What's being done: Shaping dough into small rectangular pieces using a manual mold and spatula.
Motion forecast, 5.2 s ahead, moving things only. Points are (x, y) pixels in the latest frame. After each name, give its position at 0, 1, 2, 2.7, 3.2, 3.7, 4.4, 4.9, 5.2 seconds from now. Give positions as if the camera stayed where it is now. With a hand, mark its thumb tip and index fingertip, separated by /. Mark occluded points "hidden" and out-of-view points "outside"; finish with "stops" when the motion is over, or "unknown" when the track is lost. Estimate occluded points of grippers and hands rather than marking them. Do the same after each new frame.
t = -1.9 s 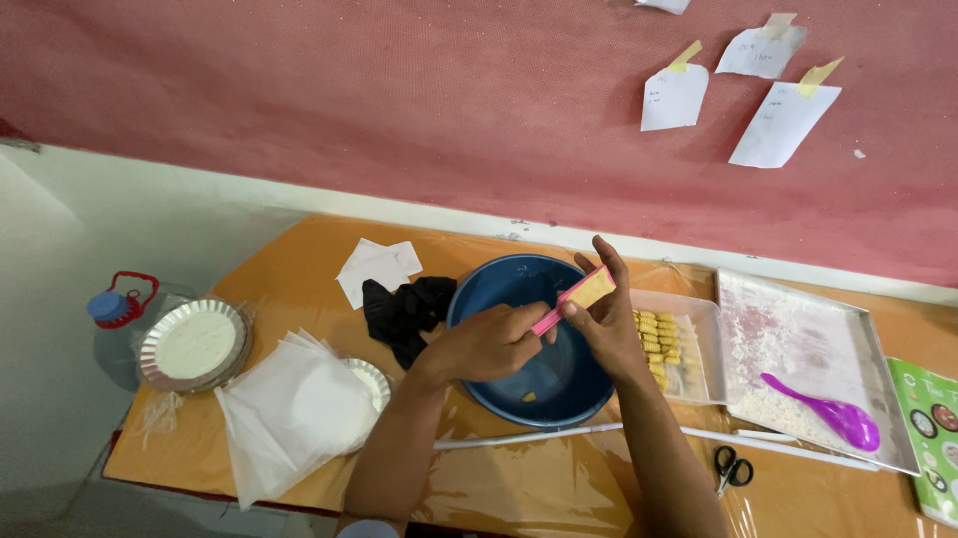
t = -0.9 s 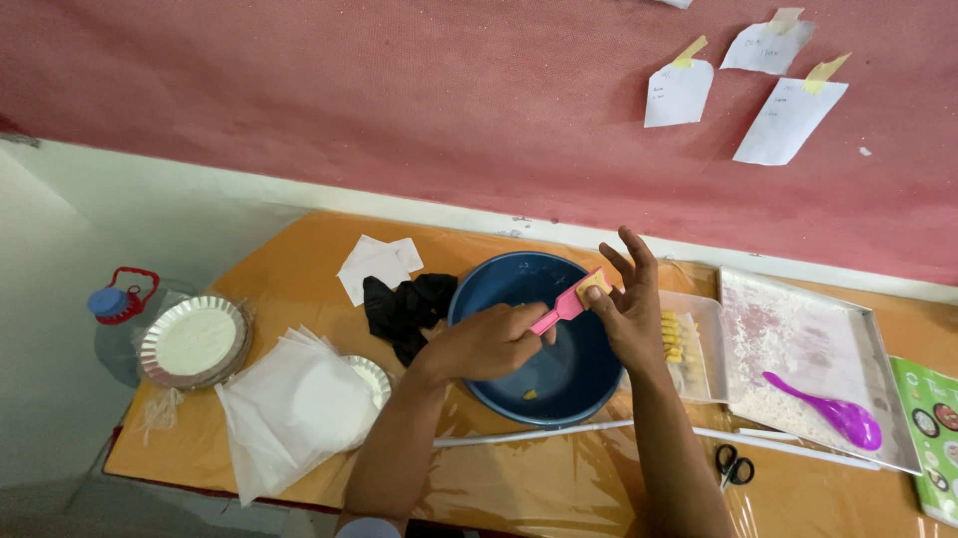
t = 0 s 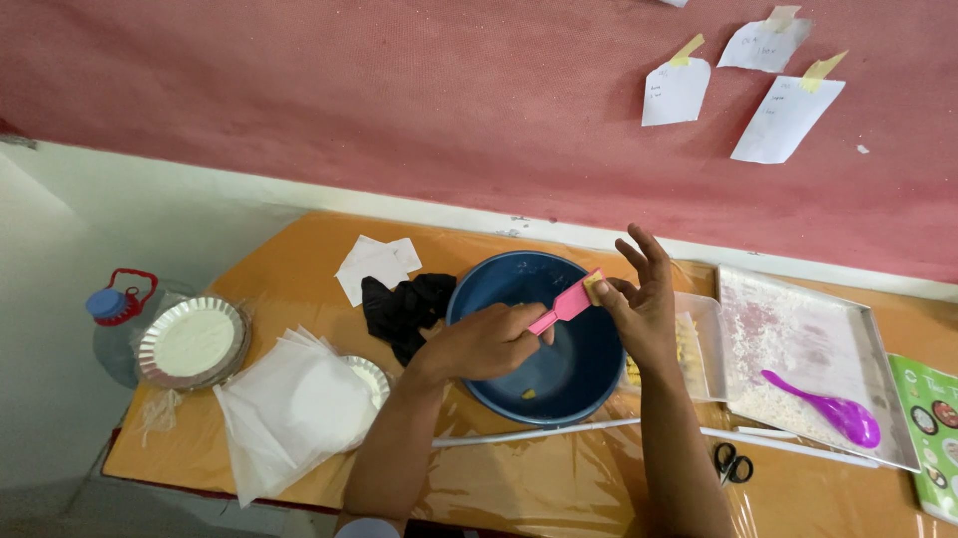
pink ridged paddle mold: (570, 300) (571, 302) (566, 290) (567, 288) (564, 279) stops
ridged yellow dough piece: (594, 284) (599, 283) (598, 269) (619, 274) (655, 320) (701, 379) hidden hidden hidden
left hand: (536, 334)/(535, 349) (533, 333)/(529, 349) (536, 324)/(532, 337) (534, 324)/(529, 335) (528, 320)/(530, 328) (525, 319)/(525, 326) stops
right hand: (596, 283)/(638, 231) (605, 283)/(634, 254) (597, 268)/(603, 266) (613, 277)/(619, 270) (683, 533)/outside (697, 388)/(710, 378) (686, 369)/(684, 366) (677, 371)/(680, 368) (677, 371)/(678, 369)

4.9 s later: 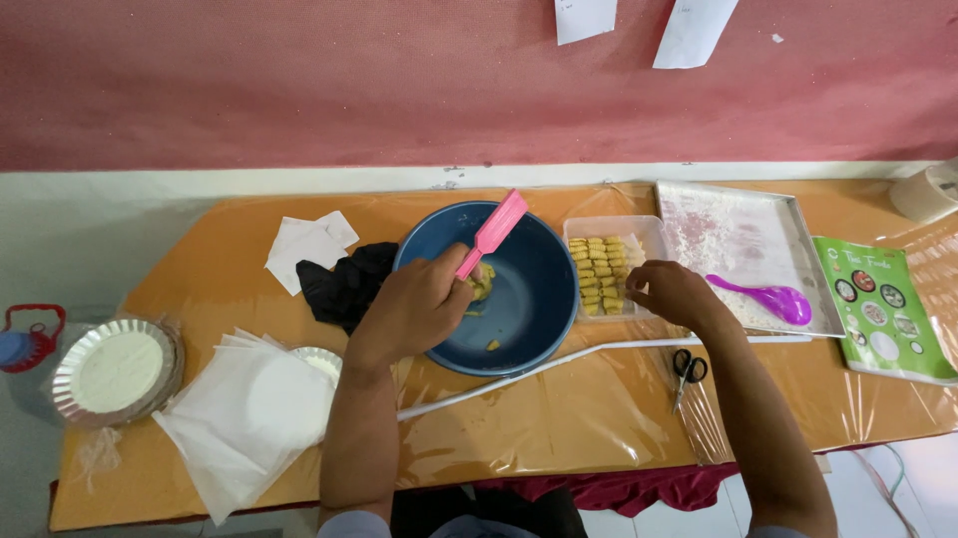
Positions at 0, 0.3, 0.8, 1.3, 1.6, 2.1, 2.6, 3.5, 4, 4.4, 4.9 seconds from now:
right hand: (629, 295)/(632, 291) (629, 295)/(630, 293) (636, 281)/(633, 271) (635, 281)/(628, 280) (632, 284)/(627, 285) (626, 285)/(621, 282) (623, 287)/(622, 283) (624, 285)/(627, 280) (623, 289)/(627, 284) (626, 287)/(627, 284) (647, 276)/(644, 269)

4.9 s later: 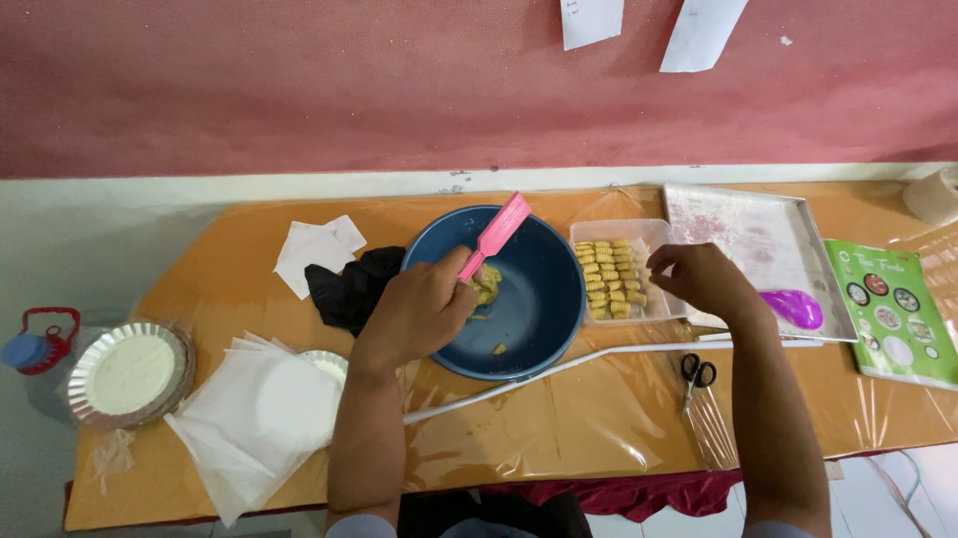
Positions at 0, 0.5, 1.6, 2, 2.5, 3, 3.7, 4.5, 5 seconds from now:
pink ridged paddle mold: (498, 232) (498, 231) (495, 231) (493, 229) (494, 230) (493, 230) (486, 230) (454, 229) (461, 230)
left hand: (461, 282)/(468, 292) (461, 285)/(466, 294) (460, 284)/(467, 291) (457, 281)/(465, 289) (461, 282)/(464, 291) (458, 280)/(463, 291) (455, 280)/(460, 281) (424, 272)/(428, 275) (431, 269)/(435, 274)
right hand: (655, 279)/(653, 272) (641, 305)/(638, 293) (656, 286)/(652, 276) (655, 285)/(647, 250) (653, 291)/(648, 246) (656, 279)/(651, 241) (565, 251)/(568, 229) (502, 300)/(479, 284) (502, 287)/(485, 278)

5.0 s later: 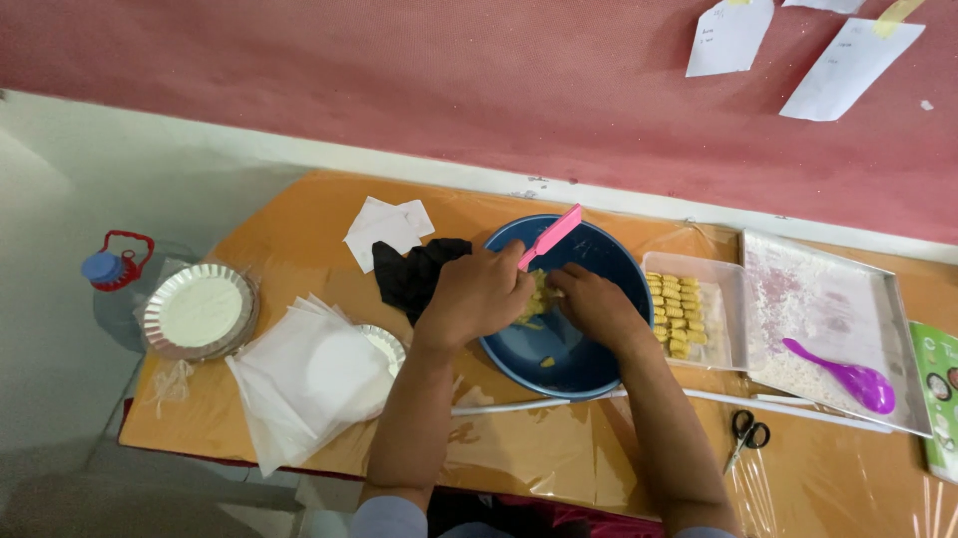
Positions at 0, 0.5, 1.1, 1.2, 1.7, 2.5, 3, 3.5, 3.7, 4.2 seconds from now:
pink ridged paddle mold: (551, 238) (555, 235) (561, 194) (570, 198) (571, 198) (574, 197) (561, 192) (552, 191) (489, 164) (583, 241)
small yellow dough piece: hidden hidden (576, 267) (579, 268) (585, 260) (587, 270) (598, 271) (603, 289) (620, 310) (626, 254)
flat yellow dough scrap: hidden hidden hidden hidden hidden hidden hidden hidden (530, 232) (529, 360)
left hand: (514, 271)/(514, 276) (521, 266)/(517, 270) (575, 282)/(545, 261) (586, 296)/(553, 264) (586, 272)/(556, 262) (587, 279)/(549, 265) (588, 272)/(550, 263) (592, 272)/(547, 264) (537, 237)/(497, 237) (568, 281)/(541, 281)
right hand: (565, 301)/(549, 288) (567, 300)/(553, 291) (583, 285)/(582, 252) (589, 285)/(593, 255) (583, 281)/(599, 247) (588, 284)/(603, 265) (598, 283)/(611, 273) (602, 300)/(617, 291) (612, 314)/(627, 304) (624, 265)/(634, 245)

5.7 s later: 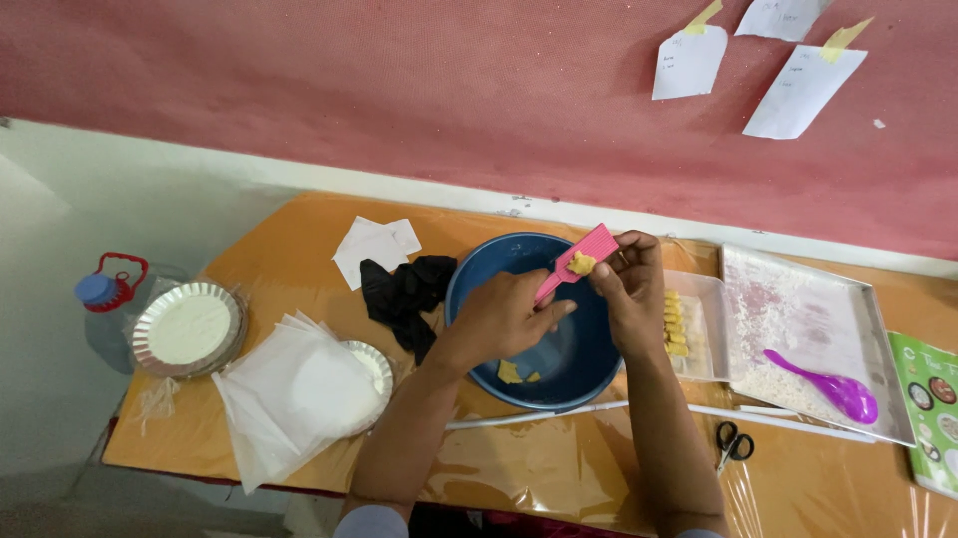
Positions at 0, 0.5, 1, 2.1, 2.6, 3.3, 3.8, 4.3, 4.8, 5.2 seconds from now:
pink ridged paddle mold: (579, 260) (583, 267) (576, 260) (546, 238) (536, 212) (548, 227) (579, 261) (586, 265) stops
small yellow dough piece: (581, 263) (580, 273) (570, 340) hidden (578, 266) (588, 257) (589, 262) (593, 263) (589, 268) (589, 272)
left hand: (570, 306)/(539, 317) (570, 314)/(540, 326) (570, 302)/(541, 320) (518, 253)/(519, 276) (534, 250)/(527, 269) (541, 261)/(525, 281) (564, 301)/(549, 315) (570, 298)/(564, 318) (565, 295)/(558, 313) (562, 295)/(553, 318)
right hand: (599, 262)/(622, 246) (590, 280)/(591, 265) (574, 274)/(575, 256) (556, 354)/(558, 348) (583, 273)/(586, 256) (583, 264)/(593, 249) (578, 264)/(592, 259) (600, 256)/(580, 244) (595, 259)/(569, 262) (591, 260)/(574, 263)

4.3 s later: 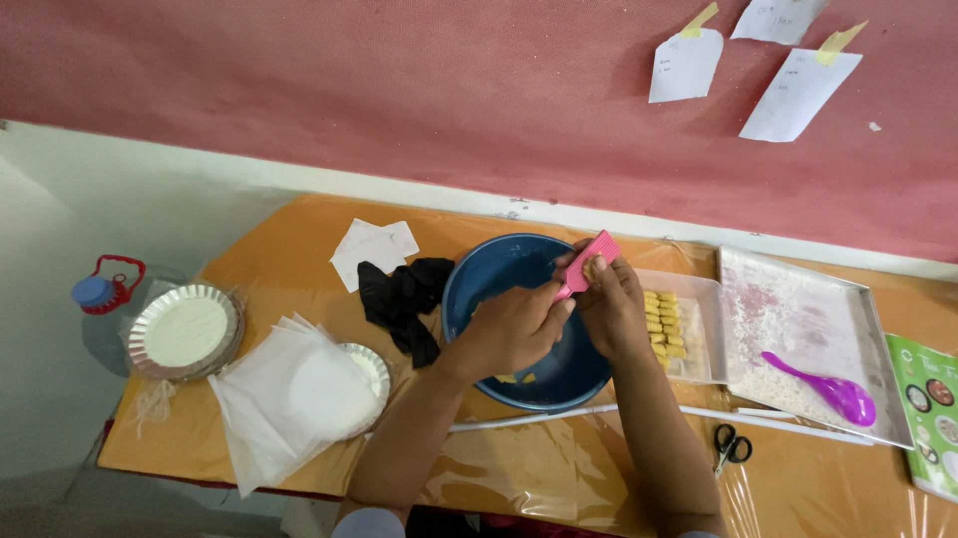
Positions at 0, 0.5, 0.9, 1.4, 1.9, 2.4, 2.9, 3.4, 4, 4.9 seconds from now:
right hand: (599, 259)/(580, 247) (594, 261)/(569, 265) (591, 263)/(574, 265) (591, 268)/(624, 243) (641, 258)/(614, 239) (598, 270)/(583, 306) (588, 270)/(582, 305) (580, 274)/(571, 309) (587, 284)/(571, 302) (596, 281)/(570, 302)

